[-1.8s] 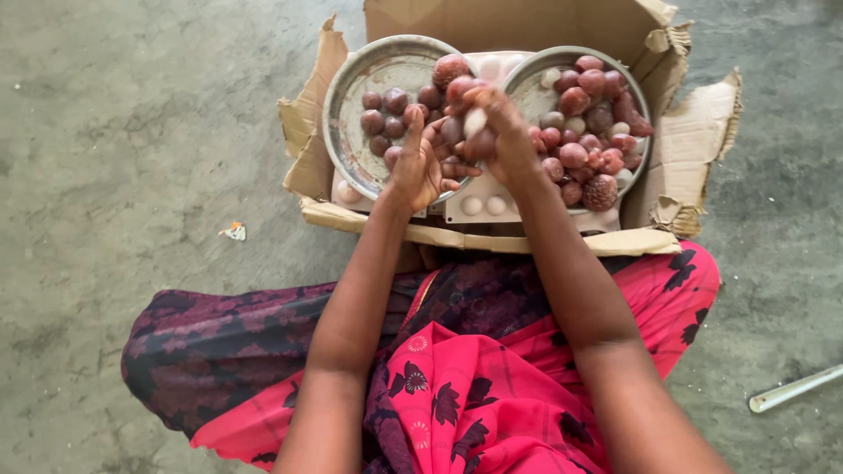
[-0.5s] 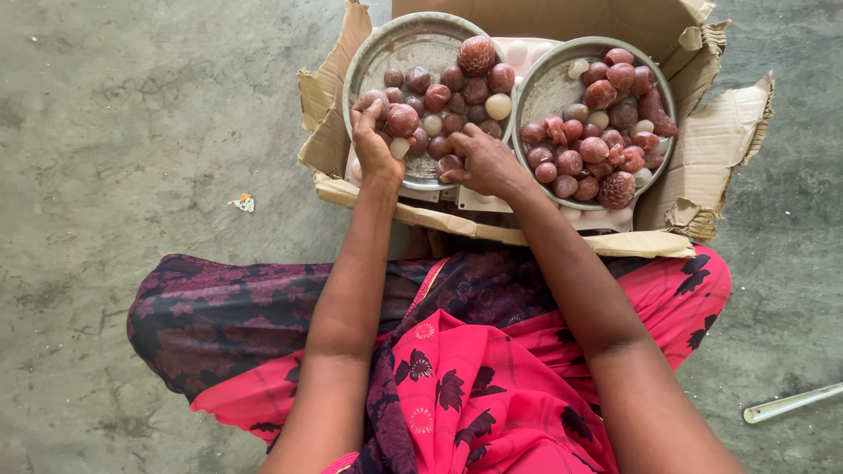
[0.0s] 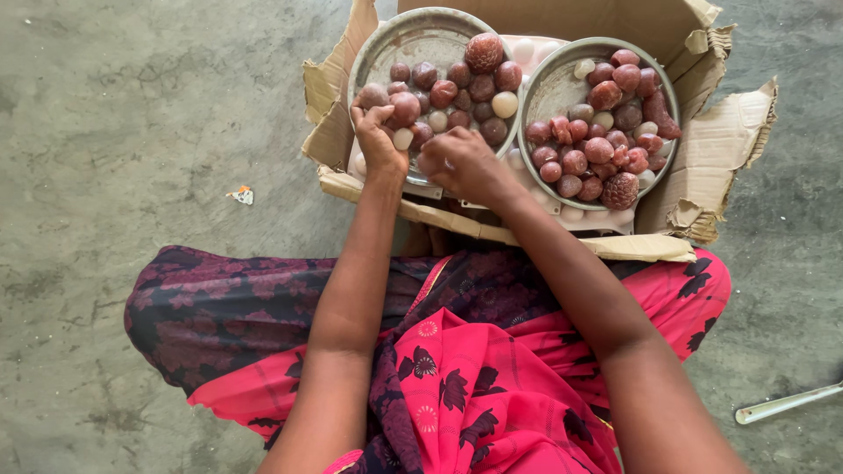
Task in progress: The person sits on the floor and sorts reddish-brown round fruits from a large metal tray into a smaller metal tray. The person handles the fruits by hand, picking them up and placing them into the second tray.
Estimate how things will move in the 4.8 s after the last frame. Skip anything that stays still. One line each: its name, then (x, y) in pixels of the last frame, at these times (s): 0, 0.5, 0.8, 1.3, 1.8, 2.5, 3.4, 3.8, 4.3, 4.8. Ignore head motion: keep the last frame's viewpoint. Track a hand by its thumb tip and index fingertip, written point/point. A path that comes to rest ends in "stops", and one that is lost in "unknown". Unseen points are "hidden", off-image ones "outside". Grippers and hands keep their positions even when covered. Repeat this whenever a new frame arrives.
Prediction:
hollow reddish fruit half: hidden hidden hidden hidden hidden (458, 112) (370, 116) stops
small red fruit: hidden hidden hidden hidden hidden hidden (494, 97) (478, 109) (369, 83) (362, 93)
left hand: (388, 110)/(370, 88) (405, 145)/(382, 115) (408, 159)/(386, 122) (401, 143)/(383, 124) (373, 116)/(367, 125) (434, 103)/(447, 98) (364, 106)/(350, 111) (424, 102)/(414, 95) (379, 76)/(366, 88) (357, 81)/(349, 85)
right hand: (433, 179)/(428, 154) (439, 153)/(446, 146) (510, 110)/(521, 97) (528, 136)/(534, 123) (530, 130)/(543, 110) (453, 126)/(465, 111) (485, 98)/(499, 88) (467, 122)/(486, 85) (476, 117)/(483, 80) (558, 78)/(614, 30)

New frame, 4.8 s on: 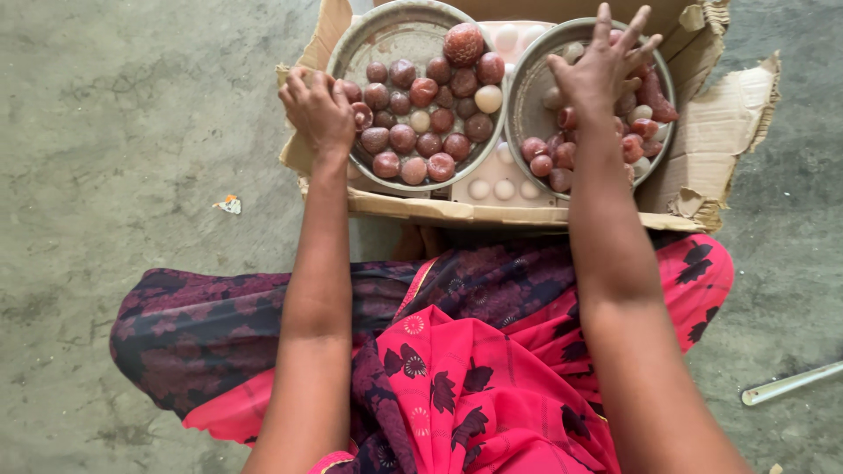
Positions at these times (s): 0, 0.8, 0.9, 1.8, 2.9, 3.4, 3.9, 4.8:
small whitish fruit piece: (572, 53) (533, 71) (528, 74) (481, 84) (440, 98) (439, 116) (438, 133) (438, 133)
left hand: (341, 79)/(333, 83) (363, 101)/(361, 95) (389, 96)/(390, 94) (422, 110)/(419, 85) (443, 105)/(434, 83) (436, 124)/(447, 97) (422, 111)/(396, 90) (457, 118)/(445, 75)
right hand: (549, 62)/(606, 9) (528, 85)/(540, 61) (524, 86)/(537, 64) (482, 93)/(477, 81) (458, 114)/(452, 93) (484, 109)/(475, 67) (507, 74)/(511, 55) (482, 84)/(489, 58)

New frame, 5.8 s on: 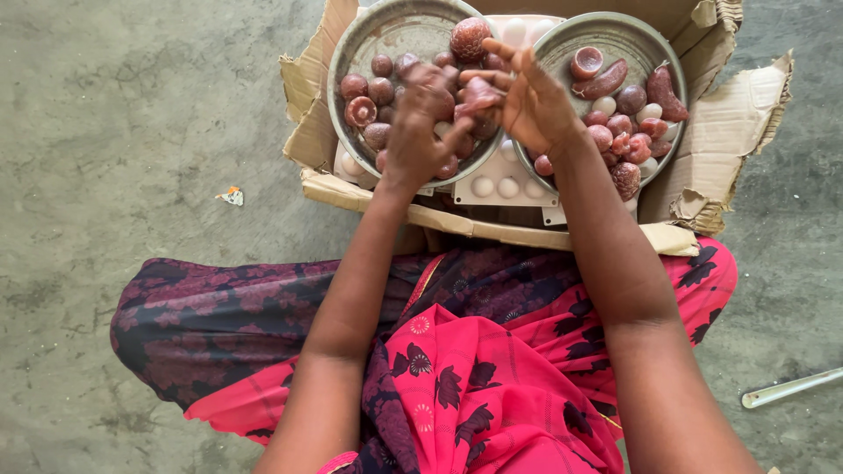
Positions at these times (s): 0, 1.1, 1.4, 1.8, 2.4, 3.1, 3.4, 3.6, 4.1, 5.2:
long curved reddish fruit piece: (602, 82) (602, 82) (602, 82) (602, 82) (587, 70) (449, 121) (447, 124) (437, 127) (434, 126) (410, 38)
long tapered reddish fruit piece: (666, 93) (666, 93) (666, 93) (666, 93) (666, 93) (666, 93) (666, 93) (659, 87) (647, 76) (652, 41)
cup-shaped reddish fruit half: (586, 62) (471, 74) stops
left hand: (473, 120)/(453, 70) (385, 78)/(366, 75) (386, 87)/(356, 63) (397, 106)/(383, 83) (390, 111)/(383, 85) (408, 102)/(399, 79) (447, 110)/(425, 95) (429, 103)/(416, 98) (446, 129)/(424, 100) (393, 26)/(388, 31)
right hand: (533, 49)/(485, 44) (472, 86)/(480, 75) (474, 88)/(482, 74) (630, 42)/(634, 35) (586, 72)/(598, 42) (454, 116)/(449, 102) (512, 80)/(505, 59) (635, 64)/(673, 38) (636, 81)/(641, 76) (640, 25)/(647, 35)

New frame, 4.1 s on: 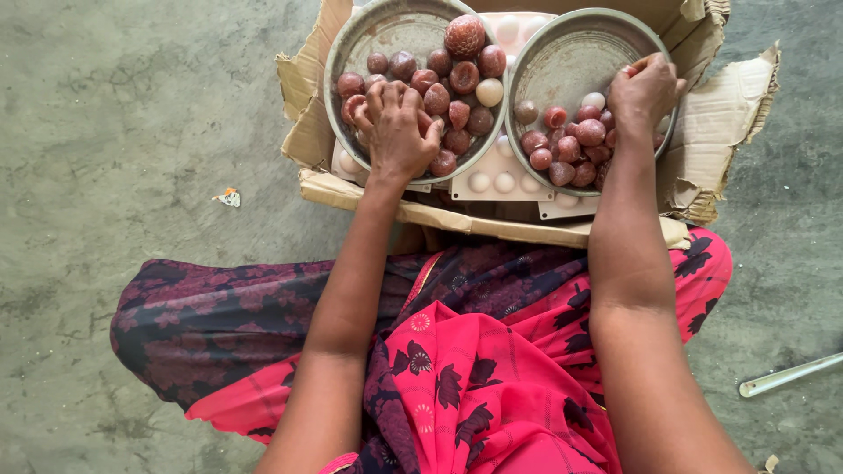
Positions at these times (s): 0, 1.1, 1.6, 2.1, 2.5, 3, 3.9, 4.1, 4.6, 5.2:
long curved reddish fruit piece: (427, 124) (401, 36) (414, 51) (420, 34) (431, 30) stops
long tapered reddish fruit piece: (637, 71) (642, 36) (587, 3) (508, 4) (500, 16) (502, 15) (402, 23) (396, 9) outside (411, 14)
left hand: (439, 126)/(417, 98) (385, 25)/(379, 30) (406, 40)/(414, 35) (410, 55)/(414, 39) (415, 76)/(411, 47) (413, 72)/(415, 59) (399, 45)/(412, 40) (385, 32)/(399, 10) (412, 28)/(404, 5) (414, 40)/(415, 15)
right hand: (627, 76)/(633, 71) (630, 20)/(637, 30) (601, 9)/(605, 10) (532, 39)/(542, 25) (530, 42)/(536, 30) (532, 41)/(539, 27) (537, 41)/(544, 15) (542, 39)/(547, 14) (541, 39)/(545, 15) (546, 37)/(547, 25)

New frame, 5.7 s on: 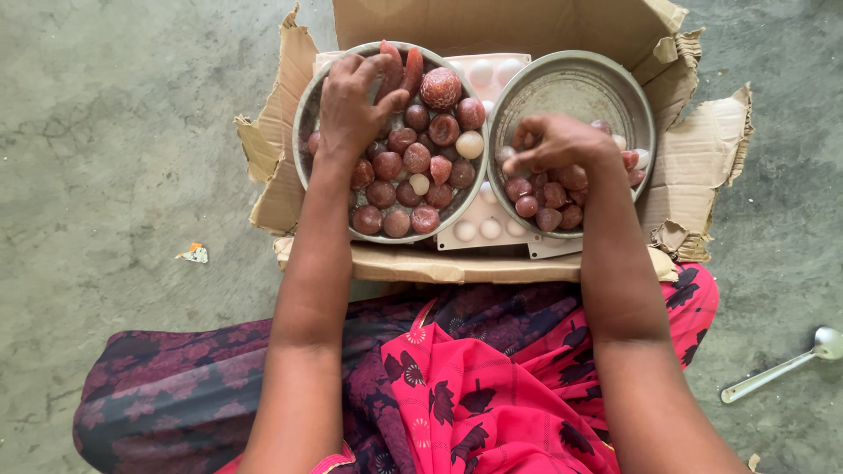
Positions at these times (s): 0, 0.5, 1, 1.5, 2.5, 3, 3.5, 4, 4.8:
long tapered reddish fruit piece: (391, 68) (400, 88) stops
greyish round fruit: (506, 157) (486, 130) (411, 151) stops
dark purple round fruit: (601, 135) (601, 135) (601, 135) (601, 135) (575, 117) (562, 108) (415, 153) (398, 151) (400, 148)
small white ball: hidden (576, 154) (576, 154) (576, 154) hidden hidden (409, 174) (352, 144) hidden
left hand: (406, 94)/(386, 57) (380, 99)/(386, 83) (404, 161)/(397, 125) (404, 163)/(400, 124) (398, 154)/(383, 117) (382, 154)/(377, 117) (411, 186)/(401, 160) (364, 159)/(354, 134) (378, 162)/(374, 125)
right hand: (511, 173)/(518, 151) (484, 134)/(484, 104) (441, 105)/(434, 94) (422, 126)/(414, 90) (548, 139)/(568, 116) (534, 123)/(546, 97) (413, 153)/(405, 136) (399, 154)/(400, 125) (397, 186)/(401, 177)

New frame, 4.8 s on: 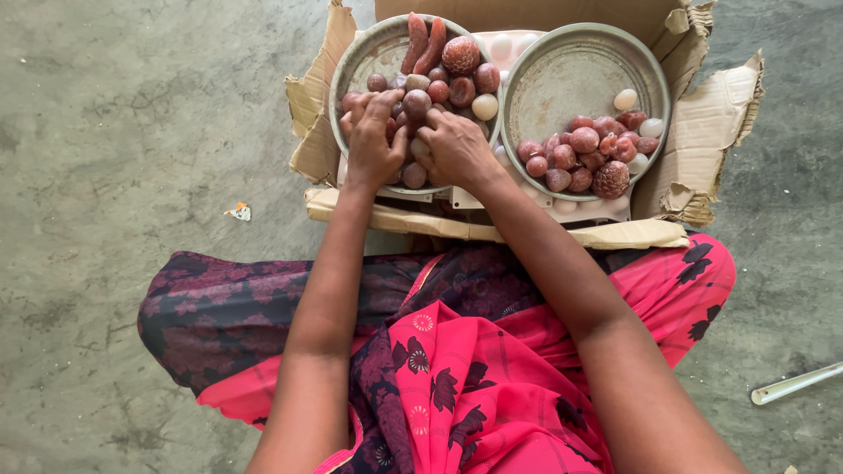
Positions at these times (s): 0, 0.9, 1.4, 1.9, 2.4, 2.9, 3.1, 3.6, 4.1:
dark purple round fruit: (416, 104) (387, 100) (394, 96) stops
cream-white ball: (626, 99) (599, 91) (594, 89) (485, 60) (423, 67) stops
left hand: (403, 130)/(399, 94) (401, 116)/(383, 82) (406, 108)/(384, 89) (402, 110)/(378, 81) (410, 115)/(385, 84) (403, 116)/(382, 87) (401, 115)/(381, 87) (403, 109)/(383, 83) (403, 113)/(395, 92)
right hand: (418, 150)/(422, 141) (604, 117)/(619, 85) (591, 102)/(595, 81) (493, 70)/(491, 44) (456, 71)/(451, 65) (458, 84)/(464, 82) (460, 87)/(457, 76) (558, 152)/(569, 115) (551, 137)/(549, 123)

